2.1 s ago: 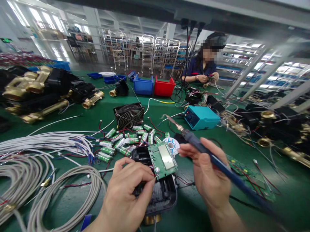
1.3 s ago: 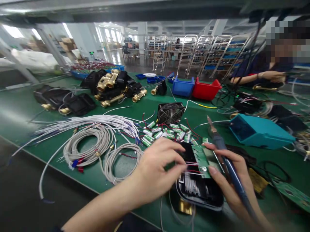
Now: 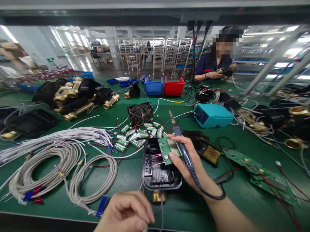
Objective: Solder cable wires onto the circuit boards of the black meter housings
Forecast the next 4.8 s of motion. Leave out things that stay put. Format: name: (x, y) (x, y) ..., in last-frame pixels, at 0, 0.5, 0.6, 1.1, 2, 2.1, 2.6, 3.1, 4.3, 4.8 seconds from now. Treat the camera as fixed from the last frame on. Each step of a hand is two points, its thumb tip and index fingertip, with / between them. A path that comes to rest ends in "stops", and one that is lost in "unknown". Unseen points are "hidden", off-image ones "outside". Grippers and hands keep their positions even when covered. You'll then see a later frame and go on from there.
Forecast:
blue soldering iron: (181, 142) (180, 141) (179, 141) (179, 140) (179, 140) (179, 139) (179, 138) (180, 139) (218, 147) (213, 155)
small coil of grey cable: (93, 180) (90, 183) (90, 183) (86, 186) (87, 184) (86, 184) (91, 180) (93, 172) (92, 178) (92, 178)
left hand: (145, 224)/(147, 223) (149, 198)/(148, 194) (152, 197)/(150, 189) (147, 196)/(155, 187) (139, 168)/(138, 163) (139, 173)/(141, 163) (154, 154)/(157, 164) (162, 154)/(160, 169) (156, 162)/(159, 168) (156, 163)/(158, 169)
right hand: (170, 152)/(171, 139) (171, 152)/(171, 140) (170, 152)/(171, 140) (170, 152)/(171, 140) (170, 153)/(170, 140) (170, 153)/(170, 140) (170, 154)/(168, 139) (172, 155)/(168, 147) (236, 143)/(220, 143) (227, 143)/(214, 150)

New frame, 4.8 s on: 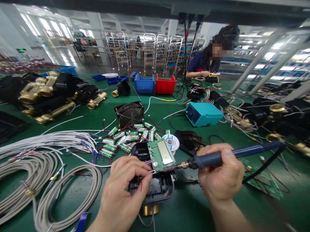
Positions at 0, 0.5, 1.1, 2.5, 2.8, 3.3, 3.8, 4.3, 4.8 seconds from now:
blue soldering iron: (208, 160) (207, 160) (210, 160) (173, 142) (173, 142) (174, 142) (217, 144) (212, 165) (207, 163)
left hand: (146, 172)/(149, 179) (146, 172)/(149, 179) (146, 170)/(149, 178) (140, 174)/(144, 182) (149, 178)/(155, 187) (147, 174)/(152, 181) (145, 174)/(149, 181) stops
right hand: (223, 146)/(209, 155) (221, 146)/(207, 155) (226, 146)/(211, 154) (164, 158)/(164, 143) (164, 158)/(163, 144) (164, 158)/(163, 144) (234, 149)/(219, 139) (230, 152)/(212, 158) (223, 151)/(205, 156)

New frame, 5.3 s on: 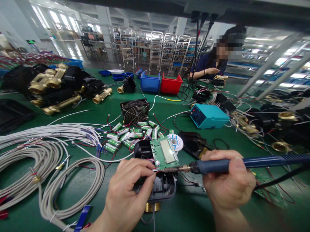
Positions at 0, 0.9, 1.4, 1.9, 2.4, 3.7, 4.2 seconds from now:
blue soldering iron: (214, 166) (225, 162) (269, 150) (266, 144) (223, 144) (231, 144) (231, 144)
left hand: (149, 171)/(153, 179) (149, 171)/(154, 178) (153, 174)/(154, 179) (157, 175)/(156, 177) (209, 210)/(217, 200) (225, 225)/(228, 219) (197, 164)/(204, 171)
right hand: (231, 154)/(212, 159) (250, 152)/(225, 155) outside/(265, 145) (283, 135)/(255, 140) (215, 143)/(209, 140) (160, 98)/(161, 98) (239, 128)/(234, 122)

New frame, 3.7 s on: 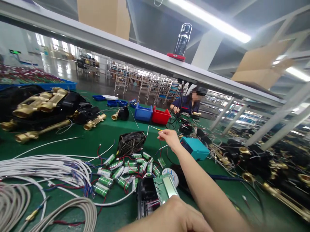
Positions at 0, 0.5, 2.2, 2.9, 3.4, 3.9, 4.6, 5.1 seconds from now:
green and white battery with lead: hidden hidden hidden (219, 228) (213, 229) outside (215, 231) outside
left hand: outside (198, 204)/(204, 210) (212, 229)/outside outside/(213, 224) (210, 231)/(217, 221) (212, 229)/outside (207, 228)/outside (202, 229)/outside
right hand: (156, 131)/(156, 131) (221, 171)/(217, 165) (216, 231)/outside (234, 226)/(214, 209) outside/(211, 221) outside/(210, 219) outside/(217, 231) (209, 231)/(211, 228)

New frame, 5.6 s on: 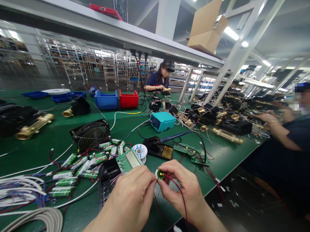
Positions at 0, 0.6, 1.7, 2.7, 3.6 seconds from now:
green circuit board with LCD: (129, 160) (129, 160) (129, 160) (90, 161) (120, 154)
green and white battery with lead: (160, 175) (162, 174) (181, 168) (121, 160) hidden
left hand: (152, 176)/(158, 187) (159, 179)/(157, 189) unknown
right hand: (160, 178)/(158, 174) (161, 176)/(159, 173) (189, 156)/(184, 156) (129, 150)/(130, 155) (123, 162)/(124, 162)

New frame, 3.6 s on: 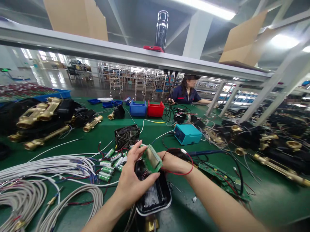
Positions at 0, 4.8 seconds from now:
black meter housing with brass pipe: (46, 135) (45, 125)
left hand: (154, 169)/(141, 142) (54, 127)/(48, 121)

